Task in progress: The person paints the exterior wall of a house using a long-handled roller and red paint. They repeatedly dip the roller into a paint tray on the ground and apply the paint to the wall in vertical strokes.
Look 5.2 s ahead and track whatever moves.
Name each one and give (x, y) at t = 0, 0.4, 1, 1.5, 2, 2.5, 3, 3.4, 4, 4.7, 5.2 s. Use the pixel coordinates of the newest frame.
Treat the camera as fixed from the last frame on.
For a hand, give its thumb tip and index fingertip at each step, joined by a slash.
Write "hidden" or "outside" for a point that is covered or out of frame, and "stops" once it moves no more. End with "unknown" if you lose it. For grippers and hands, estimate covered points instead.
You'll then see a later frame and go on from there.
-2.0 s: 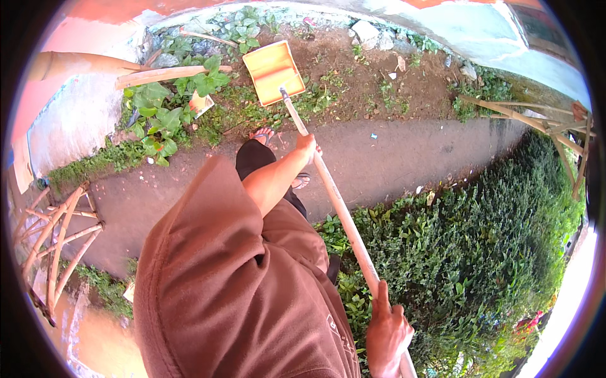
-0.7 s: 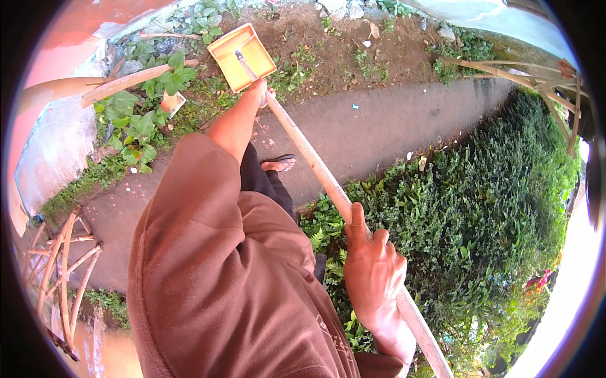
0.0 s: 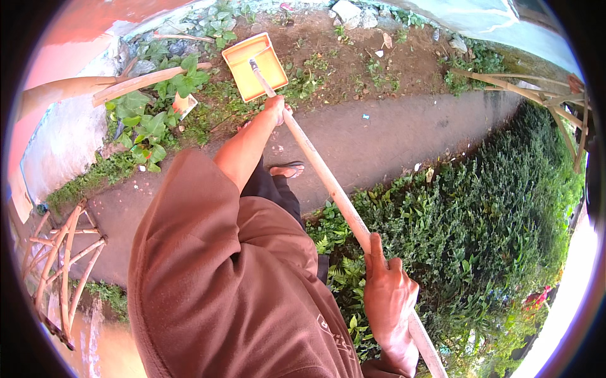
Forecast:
long-handled paint roller: (293, 127) (298, 138) (300, 151) (299, 154) (295, 157) (287, 165) (287, 176) (289, 198) (291, 202) (317, 214) (369, 165)
left hand: (280, 96)/(281, 99) (285, 106)/(282, 107) (287, 121)/(282, 119) (286, 124)/(279, 121) (285, 126)/(278, 121) (277, 135)/(269, 127) (282, 145)/(277, 142) (285, 165)/(279, 161) (283, 165)/(280, 168) (313, 166)/(310, 175) (365, 117)/(361, 124)
right hand: (370, 260)/(380, 237) (367, 258)/(373, 239) (351, 247)/(356, 234) (346, 243)/(351, 232) (336, 243)/(340, 233) (328, 262)/(333, 252) (328, 288)/(334, 276) (321, 306)/(330, 294) (324, 314)/(333, 305) (332, 314)/(337, 313) (366, 288)/(372, 284)

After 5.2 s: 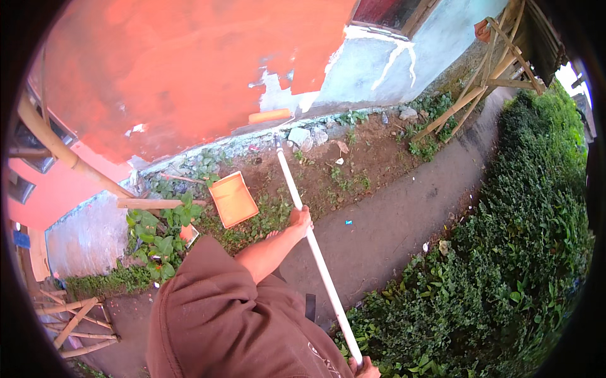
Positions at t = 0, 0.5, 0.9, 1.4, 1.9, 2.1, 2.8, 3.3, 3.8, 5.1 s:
long-handled paint roller: (311, 238) (315, 186) (328, 190) (327, 196) (321, 110) (338, 73) (330, 83) (342, 29) outside (365, 39)
left hand: (306, 206)/(305, 213) (308, 161)/(308, 168) (319, 160)/(317, 166) (323, 157)/(315, 160) (334, 98)/(322, 98) (344, 40)/(331, 41) (339, 70)/(326, 68) outside outside (370, 18)/(355, 13)
right hand: (354, 365)/(364, 360) (365, 311)/(375, 318) (380, 313)/(389, 320) (364, 319)/(371, 326) (354, 292)/(362, 286) (361, 268)/(359, 268) (359, 274)/(358, 276) (364, 224)/(360, 231) (357, 150)/(352, 164) (382, 220)/(379, 225)

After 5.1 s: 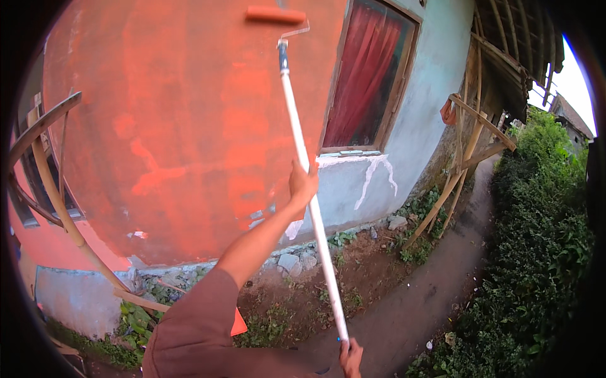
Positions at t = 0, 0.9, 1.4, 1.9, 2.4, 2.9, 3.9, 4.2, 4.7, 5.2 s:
long-handled paint roller: (309, 185) (317, 247) (313, 288) (304, 228) (320, 212) (309, 286) (211, 80) (202, 123) (184, 173) (172, 151)
left hand: (311, 164)/(300, 160) (321, 239)/(308, 238) (315, 277)/(304, 275) (310, 201)/(296, 194) (320, 185)/(307, 178) (310, 272)/(303, 270) (220, 44)/(219, 48) (211, 75)/(200, 75) (192, 107)/(193, 110) (182, 80)/(186, 87)
right hand: (345, 341)/(344, 345) (366, 376)/(366, 377) outside (338, 367)/(339, 373) (353, 350)/(351, 356) outside (256, 287)/(263, 265) (250, 320)/(255, 301) (233, 343)/(243, 317) (213, 333)/(223, 304)

